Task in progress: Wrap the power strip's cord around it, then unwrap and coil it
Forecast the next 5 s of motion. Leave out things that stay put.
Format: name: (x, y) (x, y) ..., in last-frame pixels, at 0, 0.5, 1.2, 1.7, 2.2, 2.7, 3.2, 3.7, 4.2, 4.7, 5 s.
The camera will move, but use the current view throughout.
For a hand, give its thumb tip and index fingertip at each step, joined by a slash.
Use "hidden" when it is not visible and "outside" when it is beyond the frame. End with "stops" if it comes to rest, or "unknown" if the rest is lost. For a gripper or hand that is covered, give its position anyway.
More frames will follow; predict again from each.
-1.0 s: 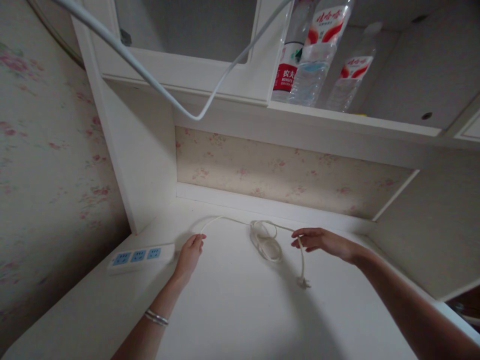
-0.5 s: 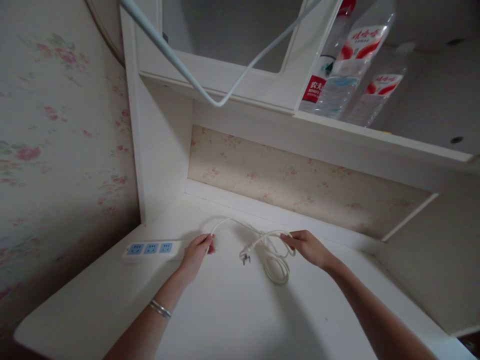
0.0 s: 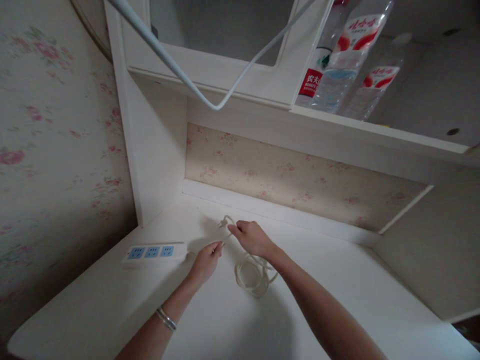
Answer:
white power strip with blue sockets and cord: (155, 252) (159, 254) (152, 252) (156, 251) (150, 248) (139, 248) (155, 252) (165, 256) (165, 258) (162, 258) (161, 257)
left hand: (224, 245)/(222, 255) (216, 242)/(220, 252) (216, 243)/(214, 238) (220, 244)/(222, 245) (217, 243)/(214, 255) (214, 240)/(207, 249) (217, 235)/(215, 247) (226, 244)/(230, 244) (223, 238)/(230, 246) (223, 240)/(224, 243) (227, 243)/(231, 243)
right hand: (231, 225)/(237, 238) (220, 258)/(222, 267) (223, 252)/(219, 247) (218, 252)/(210, 251) (246, 241)/(248, 250) (328, 251)/(336, 260) (311, 293)/(308, 289) (241, 240)/(244, 256) (230, 241)/(230, 246) (224, 247)/(220, 235) (228, 247)/(223, 251)

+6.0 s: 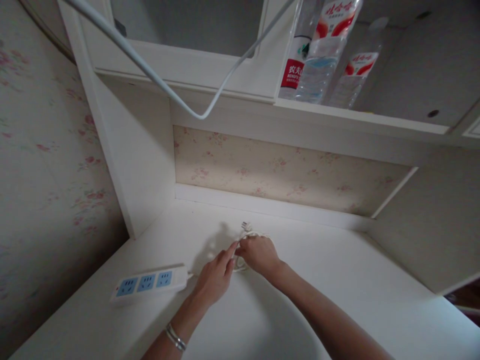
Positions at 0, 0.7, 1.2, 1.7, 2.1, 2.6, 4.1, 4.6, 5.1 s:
white power strip with blue sockets and cord: (151, 282) (142, 285) (141, 286) (148, 304) (143, 313) (154, 315) (151, 316) (154, 316) (158, 309)
left hand: (233, 261)/(236, 244) (218, 248)/(223, 254) (225, 253)/(224, 265) (226, 264)/(224, 269) (214, 249)/(216, 255) (233, 259)/(234, 254) (220, 254)/(218, 245) (223, 253)/(226, 245) (228, 252)/(233, 250)
right hand: (238, 249)/(244, 250) (229, 269)/(228, 268) (260, 230)/(262, 230) (286, 228)/(284, 224) (265, 251)/(262, 251) (213, 249)/(212, 251) (236, 256)/(223, 246) (230, 253)/(221, 243) (232, 255)/(230, 254)

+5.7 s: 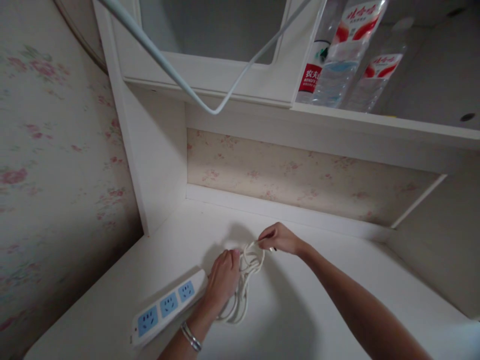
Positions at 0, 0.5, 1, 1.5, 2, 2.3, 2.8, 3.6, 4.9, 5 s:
white power strip with blue sockets and cord: (169, 304) (171, 295) (190, 234) (187, 257) (194, 229) (199, 217) (197, 222) stops
left hand: (236, 253)/(239, 258) (227, 242)/(226, 247) (215, 218)/(213, 221) (189, 262)/(180, 247) (195, 235)/(187, 235) (200, 224)/(192, 224) (248, 257)/(250, 254) (270, 280)/(274, 275) stops
right hand: (260, 246)/(258, 246) (265, 235)/(264, 232) (264, 269)/(259, 267) (258, 278)/(252, 276) (260, 282)/(253, 282) (261, 281)/(254, 282) (260, 283)/(252, 276) (260, 289)/(248, 276) stops

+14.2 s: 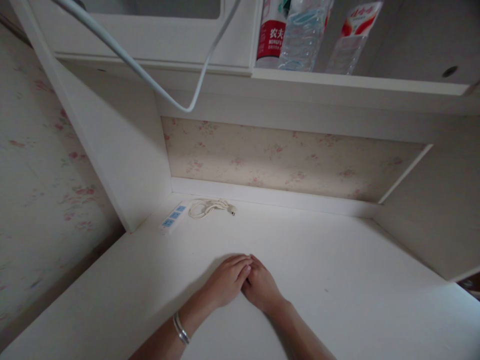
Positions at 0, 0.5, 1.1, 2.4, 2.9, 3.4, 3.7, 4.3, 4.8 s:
white power strip with blue sockets and cord: (175, 216) (175, 216) (175, 216) (172, 218) (186, 227) (185, 227) (185, 227) (177, 226) (174, 226)
left hand: (248, 266)/(256, 262) (249, 266)/(256, 262) (249, 266)/(256, 261) (216, 225)/(222, 216) (240, 267)/(244, 262) (233, 257)/(235, 251) (235, 259)/(237, 247) (230, 255)/(231, 255) (233, 260)/(235, 262)
right hand: (243, 275)/(232, 263) (243, 276)/(233, 263) (243, 275)/(233, 264) (249, 261)/(240, 255) (266, 250)/(265, 242) (264, 254)/(264, 248) (255, 264)/(257, 260) (254, 262)/(250, 252) (255, 262)/(254, 252)

